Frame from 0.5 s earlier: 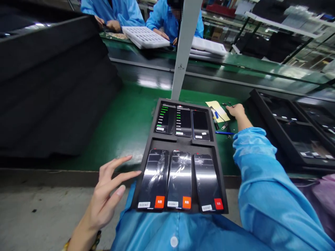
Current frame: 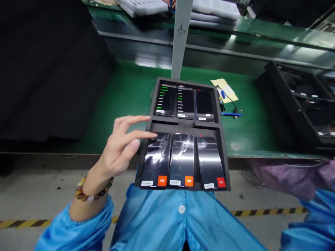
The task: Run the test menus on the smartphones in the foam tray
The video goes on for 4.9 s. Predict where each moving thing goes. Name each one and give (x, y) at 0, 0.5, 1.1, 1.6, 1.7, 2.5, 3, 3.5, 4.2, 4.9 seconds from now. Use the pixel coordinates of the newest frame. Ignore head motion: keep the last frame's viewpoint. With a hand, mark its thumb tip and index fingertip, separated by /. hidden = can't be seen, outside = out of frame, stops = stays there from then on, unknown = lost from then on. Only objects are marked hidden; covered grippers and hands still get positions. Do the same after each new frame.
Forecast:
short black adapter cable: hidden (274, 204) (232, 196) (230, 194) (230, 194) (222, 196) stops
short black adapter cable: (248, 130) (273, 206) (238, 190) (237, 190) (236, 192) (245, 217) (195, 212) (192, 202) (191, 196) (192, 197)
left hand: (137, 139)/(155, 137) (219, 141)/(210, 140) (223, 139)/(208, 142) (228, 140)/(208, 144) (230, 140)/(208, 145) (224, 141)/(207, 144) (199, 143)/(184, 138) (198, 144)/(186, 139) (201, 141)/(185, 142) (202, 138)/(186, 141)

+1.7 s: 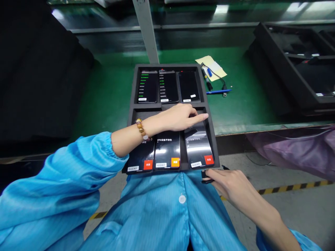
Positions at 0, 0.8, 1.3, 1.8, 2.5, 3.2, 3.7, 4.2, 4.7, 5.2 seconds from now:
short black adapter cable: (219, 171) (209, 174) stops
short black adapter cable: (226, 169) (233, 190) (183, 190) (180, 181) (178, 177) stops
short black adapter cable: (218, 77) (218, 77) (218, 77) (218, 77) (218, 77) (218, 77) (214, 77) (201, 119) (177, 196) (154, 179)
left hand: (210, 116)/(192, 126) (203, 117)/(192, 125) (179, 124)/(169, 123) (178, 125)/(171, 123) (178, 120)/(169, 127) (180, 117)/(170, 126) (144, 118)/(150, 122) (132, 106)/(140, 111) (150, 118)/(148, 125) (146, 117)/(147, 126)
right hand: (210, 177)/(211, 184) (233, 186)/(225, 182) (171, 202)/(179, 207) (170, 196)/(173, 194) (166, 185)/(174, 189) (181, 177)/(183, 168) (200, 65)/(203, 66) unknown

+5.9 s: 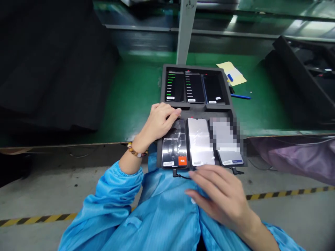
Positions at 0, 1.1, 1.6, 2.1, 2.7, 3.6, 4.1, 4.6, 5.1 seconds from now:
left hand: (180, 111)/(180, 119) (167, 147)/(164, 130) (176, 149)/(175, 132) (209, 160)/(212, 145) (187, 152)/(196, 142) (166, 156)/(173, 150) (171, 174)/(183, 165) (168, 165)/(177, 155) (175, 156)/(181, 142)
right hand: (196, 185)/(193, 176) (228, 183)/(218, 174) unknown

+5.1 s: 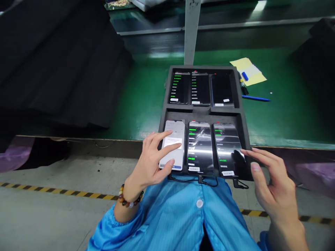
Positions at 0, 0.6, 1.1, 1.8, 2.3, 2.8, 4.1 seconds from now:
short black adapter cable: (241, 185) (241, 184) (243, 189) (207, 183) (300, 187) hidden (284, 101)
short black adapter cable: (209, 183) (209, 183) (209, 183) (202, 183) (295, 193) hidden (298, 107)
short black adapter cable: (183, 181) (183, 181) (186, 181) (182, 182) (186, 181) (186, 182) (183, 204)
left hand: (171, 159)/(179, 146) (160, 176)/(158, 183) (171, 173)/(182, 177) (171, 173)/(183, 177) (170, 173)/(181, 177) (170, 172)/(182, 177) (162, 199)/(173, 215)
right hand: (253, 167)/(247, 154) (233, 189)/(242, 187) (234, 188)/(235, 191) (201, 180)/(203, 194) outside unknown

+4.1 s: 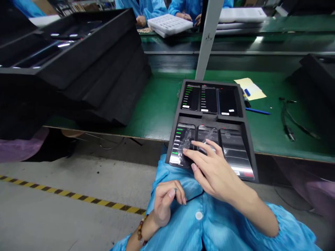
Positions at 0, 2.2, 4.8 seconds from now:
black foam tray of smartphones: (65, 38) (65, 38) (82, 53)
short black adapter cable: (191, 199) (275, 108) (275, 108)
right hand: (196, 167)/(185, 156) (275, 147)/(266, 128) (131, 24)/(133, 50)

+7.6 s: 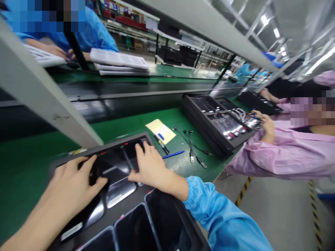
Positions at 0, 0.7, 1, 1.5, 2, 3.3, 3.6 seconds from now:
short black adapter cable: (186, 142) (185, 141) (185, 141) (167, 175) (176, 177) stops
left hand: (100, 171)/(94, 155) (101, 169)/(102, 157) (127, 171)/(130, 161) (152, 185)/(151, 168) (149, 180)/(150, 168) (147, 181)/(148, 169) (141, 179)/(150, 170)
right hand: (133, 172)/(138, 144) (167, 133)/(170, 130) (178, 131)/(179, 132) (166, 183)/(157, 181) (161, 186)/(155, 185) (159, 184)/(154, 184) (159, 182)/(156, 182)

